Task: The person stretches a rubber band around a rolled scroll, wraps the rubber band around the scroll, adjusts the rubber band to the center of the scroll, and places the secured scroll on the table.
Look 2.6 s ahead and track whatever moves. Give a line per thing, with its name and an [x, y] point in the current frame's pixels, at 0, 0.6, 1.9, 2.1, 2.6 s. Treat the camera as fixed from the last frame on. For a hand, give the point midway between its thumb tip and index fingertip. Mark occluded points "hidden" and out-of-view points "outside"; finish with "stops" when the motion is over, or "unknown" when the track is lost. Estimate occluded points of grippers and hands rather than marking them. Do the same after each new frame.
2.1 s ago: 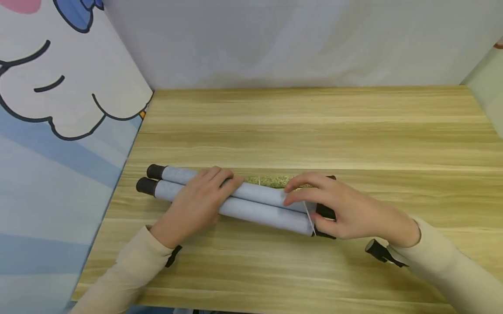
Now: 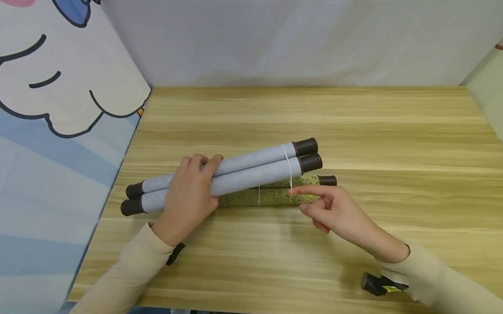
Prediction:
light blue rolled scroll with dark end caps: [222, 176] [220, 186] [239, 184] [235, 181] [250, 188]
white rubber band: [289, 168] [289, 182] [297, 188] [295, 181] [293, 198]
left hand: [217, 175] [219, 184] [234, 180] [233, 178] [242, 182]
right hand: [289, 200] [300, 200] [279, 186] [288, 182] [271, 192]

